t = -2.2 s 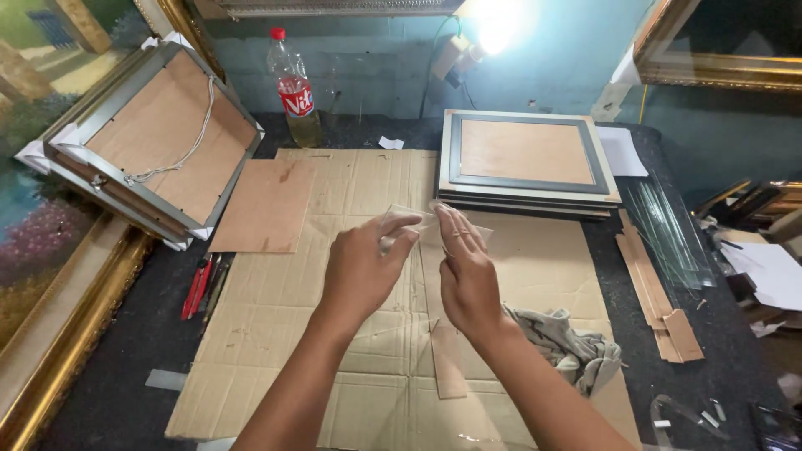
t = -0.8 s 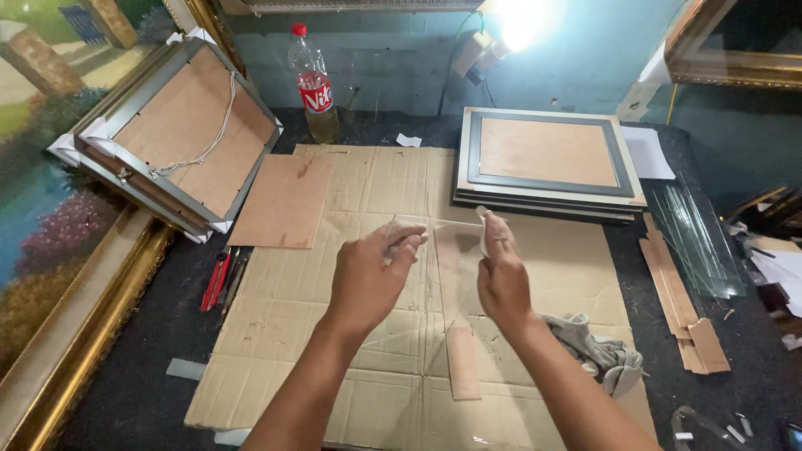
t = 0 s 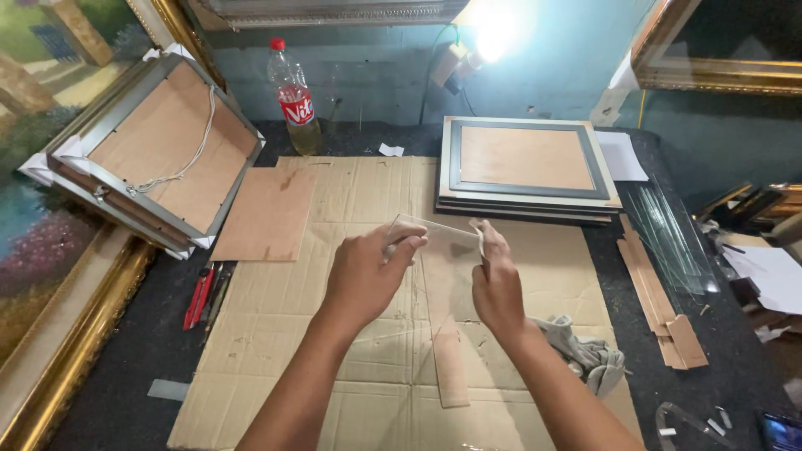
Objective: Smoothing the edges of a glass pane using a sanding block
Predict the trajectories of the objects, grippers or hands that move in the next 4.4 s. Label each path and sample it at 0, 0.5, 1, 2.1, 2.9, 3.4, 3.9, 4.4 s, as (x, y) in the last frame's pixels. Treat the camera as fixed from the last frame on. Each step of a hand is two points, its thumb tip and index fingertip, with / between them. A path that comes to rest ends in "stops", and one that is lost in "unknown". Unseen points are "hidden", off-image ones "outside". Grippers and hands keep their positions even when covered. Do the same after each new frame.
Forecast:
clear glass pane: (429, 278) (413, 273) (421, 280) (437, 276) (453, 255) (408, 272) (421, 272) (427, 267)
dark brown sanding pad: (480, 241) (424, 222) (402, 232) (526, 231) (516, 173) (419, 216) (438, 214) (430, 213)
left hand: (417, 240)/(427, 234) (401, 240)/(412, 224) (405, 258)/(409, 247) (393, 268)/(408, 251) (413, 292)/(419, 274) (412, 227)/(418, 215) (420, 224)/(426, 207) (424, 233)/(432, 213)
right hand: (480, 271)/(478, 220) (447, 262)/(421, 216) (419, 266)/(390, 213) (519, 249)/(521, 242) (521, 213)/(509, 150) (425, 247)/(411, 185) (449, 250)/(434, 184) (450, 234)/(426, 174)

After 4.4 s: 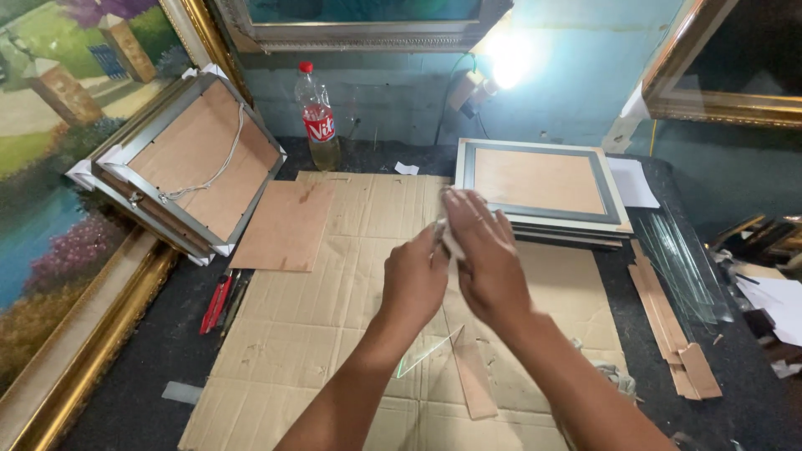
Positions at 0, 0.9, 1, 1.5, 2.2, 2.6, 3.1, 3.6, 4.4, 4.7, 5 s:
clear glass pane: (445, 282) (462, 277) (459, 279) (450, 275) (463, 275) (463, 273) (468, 277) (471, 279) (462, 277) (466, 275) (470, 279)
dark brown sanding pad: (450, 231) (505, 224) (509, 219) (436, 242) (486, 235) (482, 227) (484, 227) (479, 240) (490, 226) (473, 234) (475, 245)
left hand: (444, 249)/(451, 230) (460, 248)/(470, 230) (461, 247)/(473, 228) (438, 252)/(446, 240) (465, 240)/(478, 223) (464, 238)/(472, 224) (471, 238)/(471, 227) (472, 241)/(476, 226) (460, 241)/(471, 221) (460, 247)/(465, 234) (470, 253)/(471, 237)
right hand: (468, 251)/(448, 194) (512, 252)/(507, 192) (516, 248)/(513, 190) (459, 259)/(424, 214) (497, 258)/(494, 200) (493, 257)/(480, 195) (495, 250)/(483, 193) (492, 267)/(477, 204) (497, 251)/(489, 193) (491, 251)/(469, 201) (495, 268)/(470, 208)

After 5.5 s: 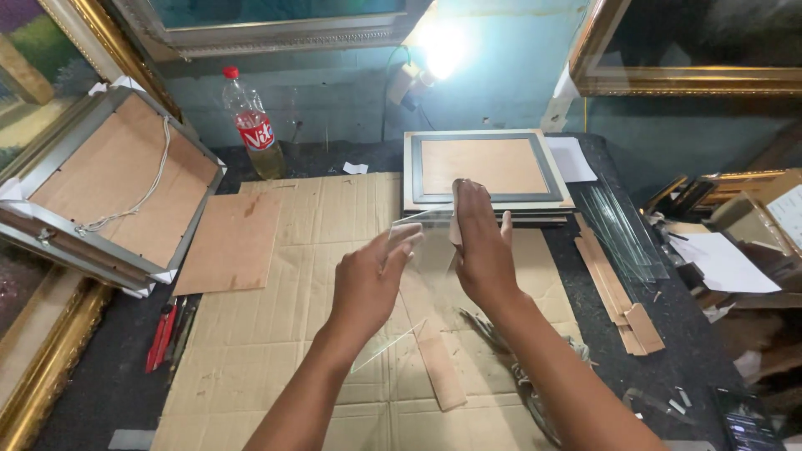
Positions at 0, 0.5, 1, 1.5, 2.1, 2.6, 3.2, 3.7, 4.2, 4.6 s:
clear glass pane: (416, 278) (418, 276) (415, 284) (402, 278) (420, 273) (409, 278) (408, 280) (394, 277) (400, 280) (406, 288)
dark brown sanding pad: (456, 220) (418, 234) (424, 230) (422, 225) (469, 205) (406, 236) (383, 214) (403, 226) (396, 231) (469, 216)
left hand: (408, 246)/(416, 229) (412, 242)/(411, 229) (409, 235)/(410, 227) (387, 240)/(389, 232) (409, 246)/(412, 237) (401, 247)/(402, 236) (396, 268)/(390, 265) (381, 246)/(387, 238) (391, 262)/(393, 252) (396, 264)/(401, 247)
right hand: (468, 246)/(458, 184) (436, 268)/(417, 200) (444, 255)/(416, 194) (448, 248)/(419, 190) (476, 232)/(471, 184) (431, 252)/(398, 205) (394, 265)/(360, 220) (426, 248)/(396, 199) (426, 258)/(385, 208) (472, 238)/(468, 197)

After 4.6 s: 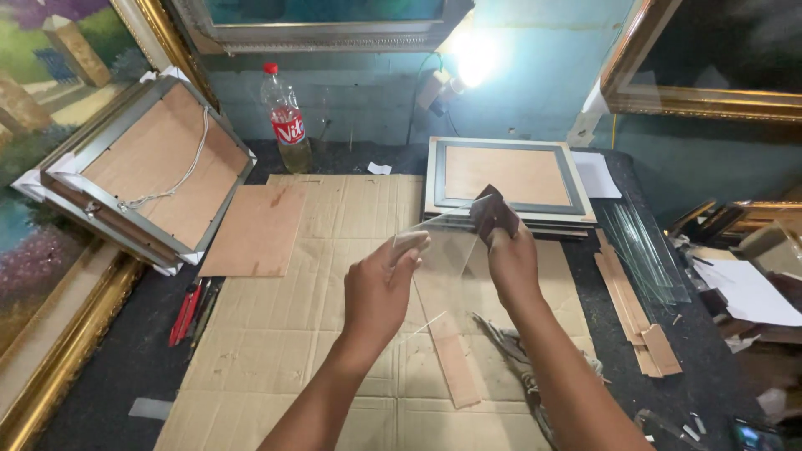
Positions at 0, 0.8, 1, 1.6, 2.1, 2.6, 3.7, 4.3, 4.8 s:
clear glass pane: (429, 276) (394, 294) (375, 301) (385, 289) (401, 298) (424, 290) stops
dark brown sanding pad: (493, 214) (400, 236) (433, 248) (433, 270) (525, 231) (475, 219) (441, 221) (471, 220) (454, 224)
left hand: (421, 251)/(426, 237) (364, 302)/(396, 264) (345, 311)/(353, 272) (386, 268)/(349, 210) (400, 253)/(416, 246) (423, 233)/(428, 228) (427, 242)/(429, 219) (412, 248)/(423, 230) (413, 240)/(428, 238)
right hand: (494, 236)/(493, 197) (416, 287)/(401, 215) (440, 281)/(434, 228) (433, 297)/(405, 254) (519, 259)/(508, 202) (483, 259)/(466, 197) (450, 234)/(436, 194) (473, 240)/(474, 190) (457, 247)/(457, 197)

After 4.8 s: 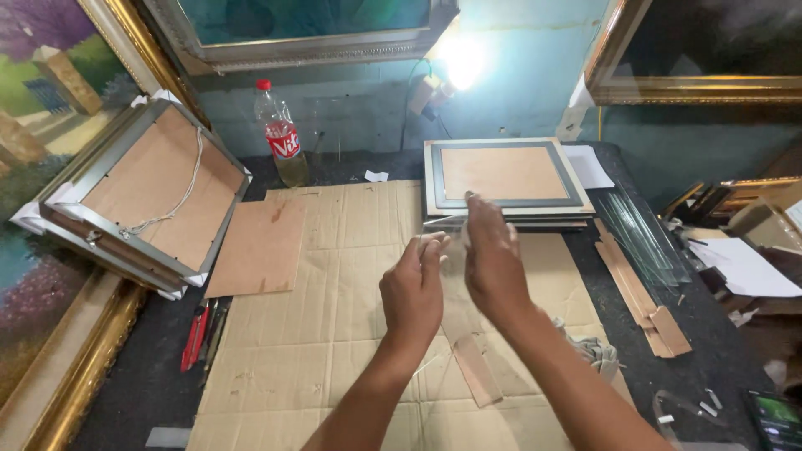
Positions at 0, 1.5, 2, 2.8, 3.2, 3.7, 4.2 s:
clear glass pane: (449, 291) (454, 282) (454, 277) (444, 274) (448, 276) (451, 275) (459, 276)
dark brown sanding pad: (467, 225) (477, 228) (494, 220) (429, 240) (445, 226) (445, 229) (462, 227)
left hand: (435, 243)/(447, 240) (446, 236)/(455, 236) (443, 235)/(456, 234) (434, 243)/(435, 248) (436, 235)/(439, 246) (437, 232)/(441, 239) (452, 227)/(456, 237)
right hand: (472, 247)/(469, 198) (482, 262)/(475, 204) (503, 246)/(501, 198) (427, 261)/(418, 213) (454, 246)/(441, 199) (451, 259)/(444, 200) (471, 249)/(458, 202)

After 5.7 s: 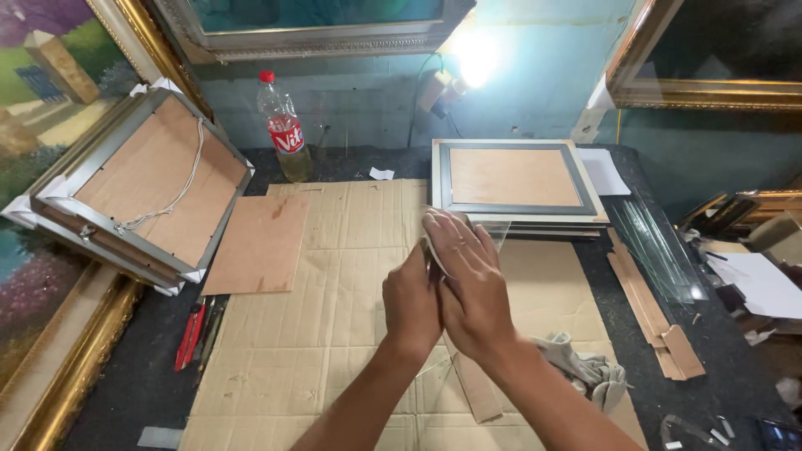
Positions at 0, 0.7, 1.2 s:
dark brown sanding pad: (431, 243) (450, 238) (501, 219)
left hand: (442, 258)/(442, 262) (439, 246)/(440, 252) (453, 248)/(456, 249)
right hand: (444, 278)/(422, 219) (466, 260)/(445, 210) (503, 253)/(503, 201)

